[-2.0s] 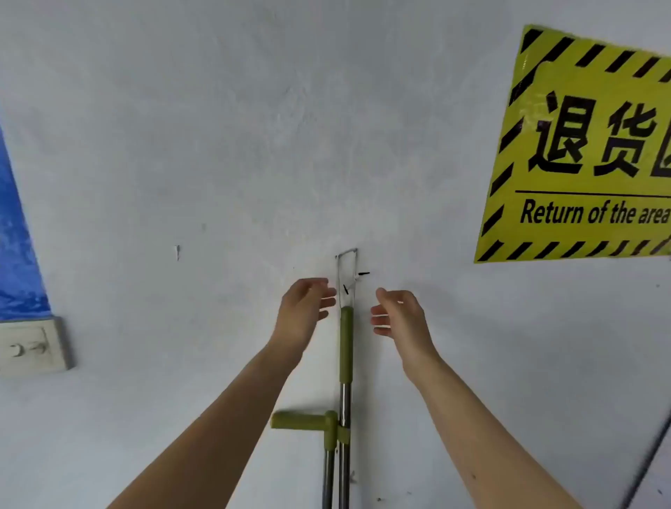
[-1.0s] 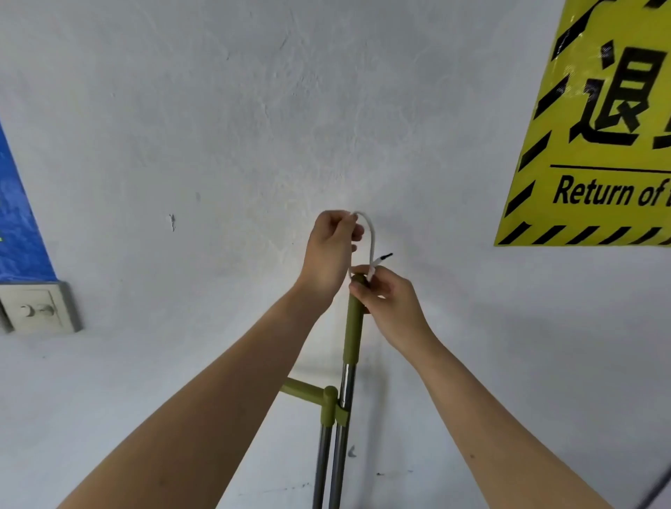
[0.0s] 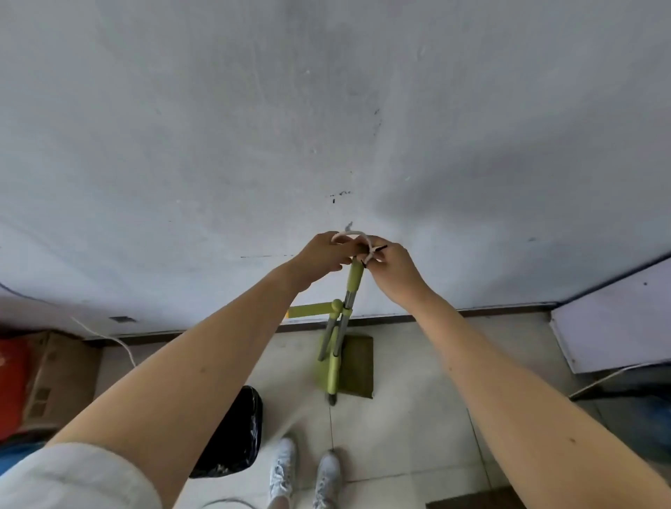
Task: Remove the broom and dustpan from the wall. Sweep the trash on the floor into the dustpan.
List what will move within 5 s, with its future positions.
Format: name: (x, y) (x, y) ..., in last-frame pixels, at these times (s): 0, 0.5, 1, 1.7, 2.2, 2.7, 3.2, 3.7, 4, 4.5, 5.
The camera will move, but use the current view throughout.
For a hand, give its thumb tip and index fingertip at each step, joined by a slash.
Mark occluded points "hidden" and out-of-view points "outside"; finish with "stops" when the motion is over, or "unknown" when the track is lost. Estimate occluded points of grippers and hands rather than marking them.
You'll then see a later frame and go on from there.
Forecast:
green broom with white cord loop: (345, 319) (342, 329) (347, 324) (381, 333) (382, 359) (406, 415) outside outside outside hidden hidden
green long-handled dustpan: (346, 359) (345, 355) (350, 354) (343, 358) (351, 368) (346, 404) (359, 500) outside outside outside outside
left hand: (366, 247)/(363, 250) (320, 296)/(329, 289) (344, 318)/(334, 318) (325, 320)/(309, 316) (341, 335)/(337, 325) (397, 389)/(401, 374) outside outside outside unknown
right hand: (366, 258)/(347, 245) (354, 281)/(351, 280) (337, 267)/(350, 285) (395, 287)/(404, 298) (393, 333)/(395, 339) (455, 398)/(434, 405) outside outside unknown

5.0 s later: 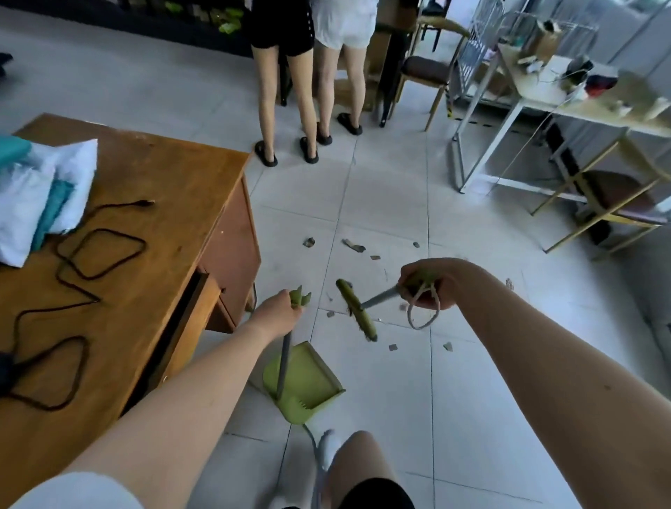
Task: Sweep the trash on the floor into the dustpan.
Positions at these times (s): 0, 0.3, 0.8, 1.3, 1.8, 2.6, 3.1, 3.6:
green broom with white cord loop: (380, 298) (388, 240) (356, 173) (320, 175) (349, 199) (423, 258) (401, 261) (440, 262)
green long-handled dustpan: (302, 381) (325, 309) (331, 222) (298, 187) (324, 198) (392, 275) (398, 301) (427, 304)
paper and cardboard trash scraps: (373, 268) (373, 268) (373, 268) (373, 268) (373, 268) (414, 233) (429, 231) (452, 259)
left hand: (301, 304)/(292, 303) (322, 253)/(311, 253) (322, 188)/(309, 189) (284, 160)/(273, 163) (302, 178)/(292, 181) (375, 250)/(362, 246) (369, 278)/(356, 278) (401, 274)/(390, 275)
right hand: (399, 288)/(401, 289) (394, 228)/(400, 224) (364, 176)/(363, 176) (328, 183)/(331, 180) (368, 208)/(371, 211) (452, 258)/(447, 264) (428, 261)/(425, 266) (473, 253)/(468, 256)

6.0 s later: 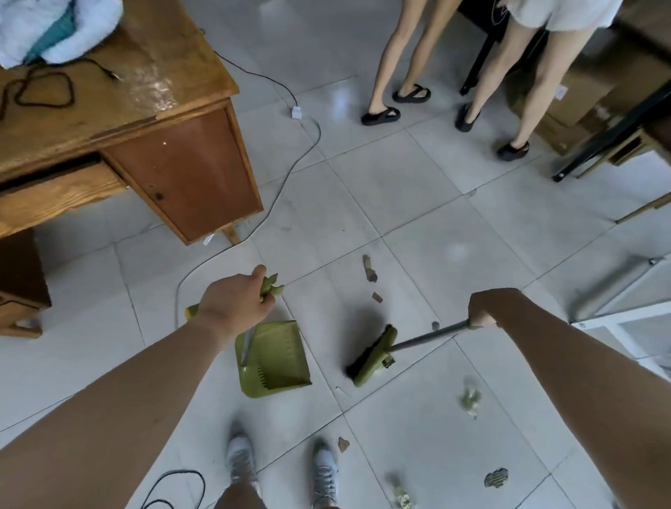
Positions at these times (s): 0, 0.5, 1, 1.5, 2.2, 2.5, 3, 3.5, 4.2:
green broom with white cord loop: (425, 338) (384, 246) (373, 189) (381, 237) (352, 370) (364, 413) (428, 395) (455, 346) (382, 456)
green long-handled dustpan: (272, 358) (254, 272) (303, 189) (301, 185) (273, 251) (287, 299) (319, 344) (372, 309) (326, 369)
paper and cardboard trash scraps: (388, 359) (382, 352) (382, 352) (382, 345) (368, 378) (370, 395) (380, 387) (380, 387) (373, 403)
left hand: (272, 290)/(259, 278) (273, 210)/(265, 200) (301, 170)/(306, 159) (310, 163)/(311, 156) (300, 221)/(305, 214) (319, 270)/(325, 261) (355, 314)/(358, 303) (385, 278)/(387, 266) (345, 338)/(349, 325)
right hand: (483, 320)/(488, 321) (441, 251)/(448, 256) (398, 209)/(396, 212) (403, 264)/(403, 270) (360, 427)/(368, 435) (366, 475)/(373, 479) (441, 442)/(430, 450) (460, 376)/(454, 381) outside

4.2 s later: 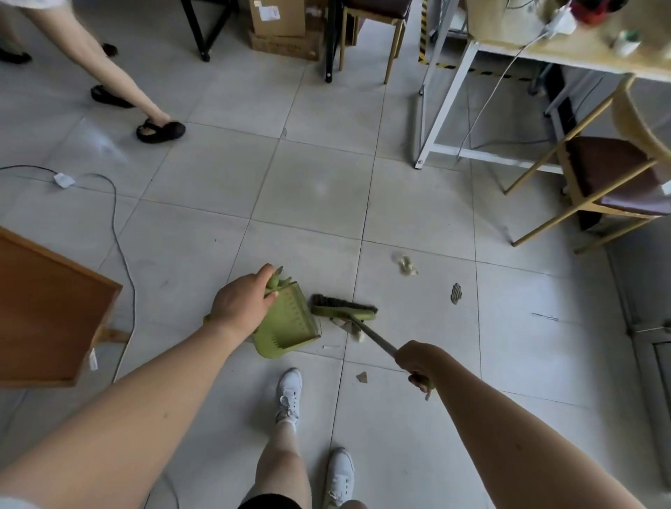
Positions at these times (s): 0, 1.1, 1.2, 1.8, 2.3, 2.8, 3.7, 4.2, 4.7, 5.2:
green broom with white cord loop: (375, 337) (520, 304) (537, 290) (474, 257) (390, 296) (349, 350) (457, 435) (441, 449) (330, 432) (324, 427)
green long-handled dustpan: (285, 321) (353, 357) (361, 344) (349, 328) (285, 344) (234, 377) (307, 505) (298, 484) (212, 467) (175, 452)
paper and cardboard trash scraps: (351, 327) (362, 334) (362, 334) (362, 334) (348, 332) (335, 344) (349, 402) (349, 402) (329, 364) (334, 356)
left hand: (276, 287)/(270, 276) (342, 316)/(333, 302) (351, 309)/(341, 298) (323, 309)/(315, 297) (255, 317)/(247, 306) (223, 346)/(215, 337) (283, 453)/(273, 439) (276, 450)/(271, 427) (208, 427)/(201, 414) (187, 405)/(179, 396)
right hand: (406, 362)/(412, 370) (539, 331)/(532, 332) (553, 317)/(547, 320) (467, 269)/(469, 271) (392, 321)/(392, 325) (352, 385)/(352, 392) (469, 464)/(462, 475) (437, 474)/(441, 492) (341, 443)/(334, 453) (347, 448)/(338, 452)

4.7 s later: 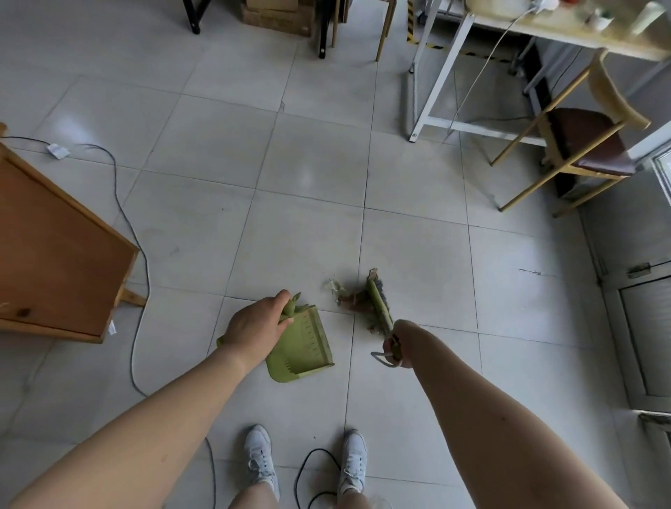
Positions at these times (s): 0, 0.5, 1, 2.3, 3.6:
green broom with white cord loop: (386, 323) (389, 309) (416, 295) (421, 358) (335, 294)
green long-handled dustpan: (299, 344) (268, 332) (318, 335) (297, 424) (268, 330)
paper and cardboard trash scraps: (356, 300) (351, 305) (351, 305) (351, 305) (322, 302)
left hand: (292, 314)/(284, 305) (274, 296)/(267, 288) (309, 298)/(300, 289) (289, 383)/(282, 368) (257, 301)/(251, 291)
right hand: (394, 333)/(393, 336) (409, 324)/(405, 322) (432, 308)/(431, 307) (442, 375)/(438, 381) (354, 279)/(348, 276)

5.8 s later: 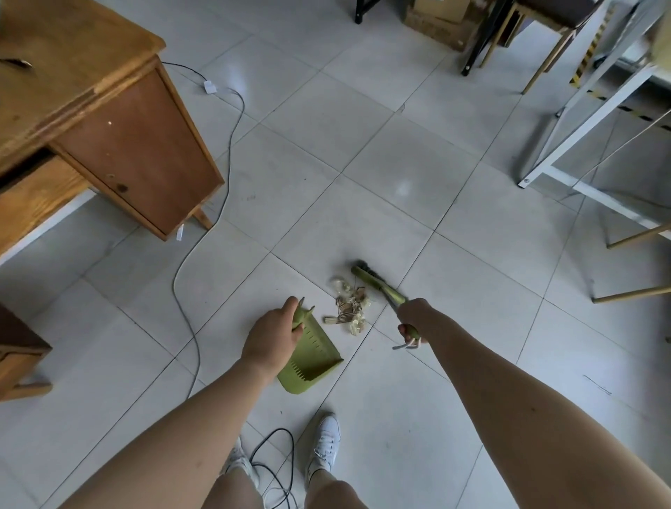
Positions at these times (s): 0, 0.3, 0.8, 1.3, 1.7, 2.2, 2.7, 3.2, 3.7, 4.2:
green broom with white cord loop: hidden (385, 308) (372, 329) (325, 366) (280, 417) (299, 411) (269, 434) (288, 413) (278, 390) (267, 343)
green long-handled dustpan: (309, 356) (311, 354) (312, 359) (287, 374) (250, 403) (225, 421) (232, 428) (229, 431) (215, 421) (212, 409)
paper and cardboard trash scraps: (349, 305) (348, 305) (343, 318) (299, 351) (242, 406) (231, 413) (230, 428) (238, 420) (226, 409) (224, 398)
left hand: (303, 320)/(295, 311) (307, 318)/(302, 308) (306, 321)/(298, 314) (280, 341)/(273, 333) (245, 369)/(241, 357) (217, 393)/(212, 382) (226, 405)/(224, 392) (222, 396)/(220, 382) (211, 376)/(208, 360) (200, 351)/(190, 334)

